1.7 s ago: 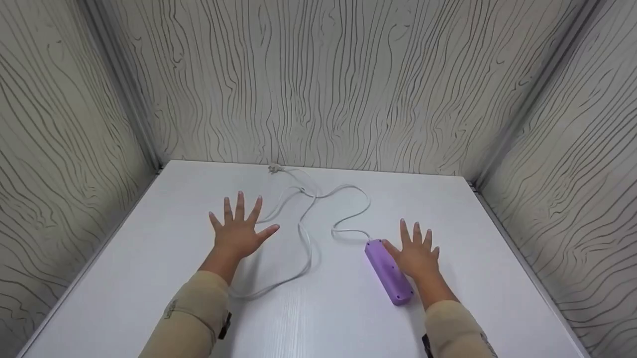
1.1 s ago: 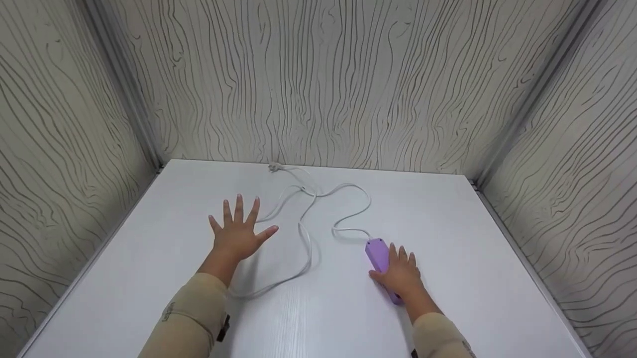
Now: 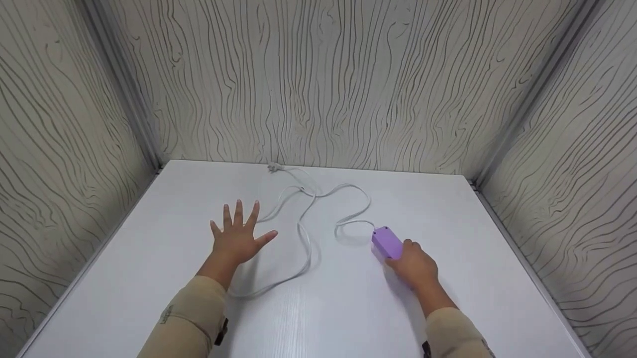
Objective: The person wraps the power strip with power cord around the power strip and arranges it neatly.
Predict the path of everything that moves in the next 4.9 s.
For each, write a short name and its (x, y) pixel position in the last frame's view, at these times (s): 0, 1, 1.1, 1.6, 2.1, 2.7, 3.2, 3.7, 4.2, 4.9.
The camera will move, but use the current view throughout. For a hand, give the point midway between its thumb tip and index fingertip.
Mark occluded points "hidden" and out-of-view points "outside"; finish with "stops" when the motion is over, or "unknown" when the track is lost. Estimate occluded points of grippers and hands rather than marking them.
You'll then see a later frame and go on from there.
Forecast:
purple power strip with white cord: (396, 256) (377, 246) (374, 244) (361, 241) (357, 240) (358, 237) (358, 248) (356, 263) (357, 277) (350, 296)
right hand: (404, 261) (383, 253) (380, 253) (367, 253) (365, 251) (366, 246) (359, 254) (356, 272) (356, 285) (352, 305)

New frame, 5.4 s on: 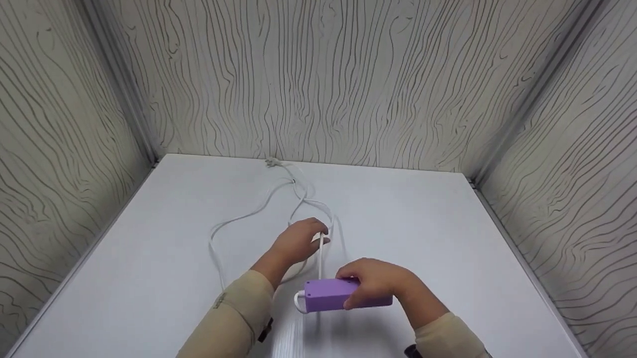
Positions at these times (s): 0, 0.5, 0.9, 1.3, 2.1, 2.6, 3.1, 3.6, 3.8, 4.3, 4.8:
purple power strip with white cord: (347, 294) (353, 279) (361, 262) (368, 248) (378, 238) (366, 236) (357, 245) (356, 256) (357, 258) (356, 267) (349, 284)
left hand: (336, 245) (331, 239) (332, 241) (339, 256) (333, 270) (334, 274) (330, 278) (324, 277) (321, 278) (320, 279) (325, 258)
right hand: (350, 307) (358, 289) (366, 270) (375, 256) (382, 242) (368, 242) (358, 253) (355, 264) (357, 267) (356, 278) (348, 295)

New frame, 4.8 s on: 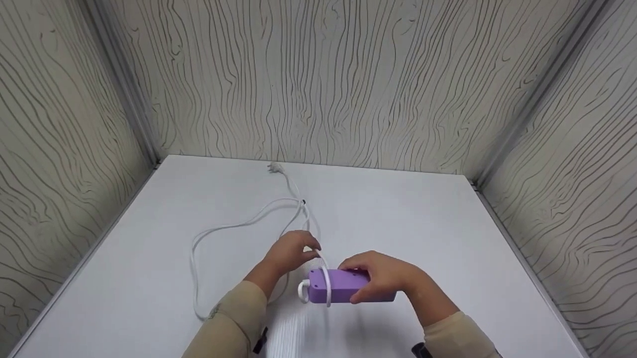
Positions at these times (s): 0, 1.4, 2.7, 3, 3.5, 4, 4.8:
purple power strip with white cord: (351, 286) (350, 272) (365, 271) (368, 272) (367, 266) (384, 237) (413, 205)
left hand: (328, 260) (330, 249) (337, 238) (331, 229) (337, 235) (342, 260) (323, 255)
right hand: (351, 298) (356, 281) (369, 274) (372, 277) (368, 265) (389, 239) (419, 208)

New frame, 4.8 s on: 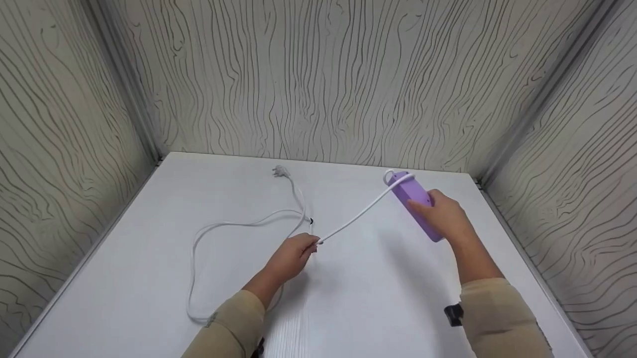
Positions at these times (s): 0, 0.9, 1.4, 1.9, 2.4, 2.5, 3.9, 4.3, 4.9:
purple power strip with white cord: (418, 205) (419, 185) (396, 207) (369, 253) (355, 280) (354, 282) (366, 253) (375, 231) (387, 218)
left hand: (327, 254) (325, 250) (320, 252) (318, 250) (318, 237) (318, 233) (320, 202) (332, 209) (349, 238)
right hand: (424, 207) (427, 186) (402, 214) (372, 263) (356, 290) (355, 292) (366, 259) (379, 235) (392, 221)

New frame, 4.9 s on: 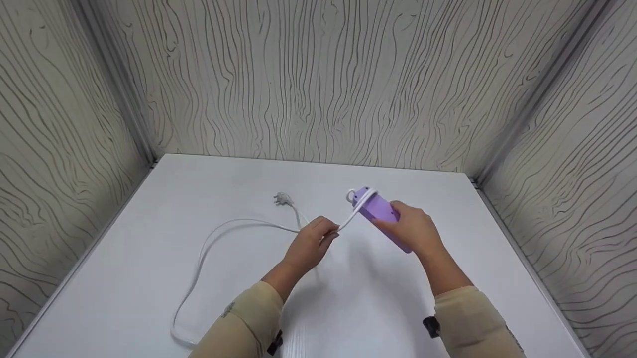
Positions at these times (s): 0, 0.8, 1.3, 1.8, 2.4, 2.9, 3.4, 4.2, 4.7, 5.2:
purple power strip with white cord: (383, 219) (376, 218) (367, 235) (357, 262) (351, 279) (350, 274) (357, 257) (361, 236) (367, 234) (369, 232)
left hand: (345, 240) (345, 256) (341, 261) (335, 258) (330, 242) (330, 234) (337, 235) (347, 246) (332, 236) (282, 297)
right hand: (388, 222) (381, 223) (369, 242) (357, 272) (352, 289) (352, 283) (356, 265) (363, 237) (369, 234) (374, 235)

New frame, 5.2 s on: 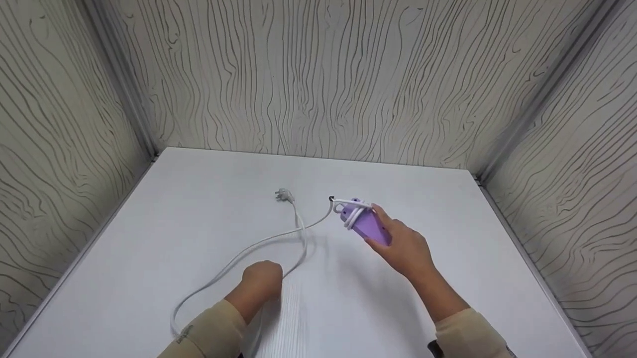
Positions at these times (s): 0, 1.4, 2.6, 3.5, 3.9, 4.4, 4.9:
purple power strip with white cord: (372, 228) (399, 212) (381, 231) (366, 264) (366, 269) (369, 260) (371, 257)
left hand: (284, 292) (283, 164) (300, 247) (355, 225) (338, 214) (329, 225) (342, 234)
right hand: (377, 231) (406, 217) (388, 235) (364, 270) (364, 275) (370, 267) (374, 261)

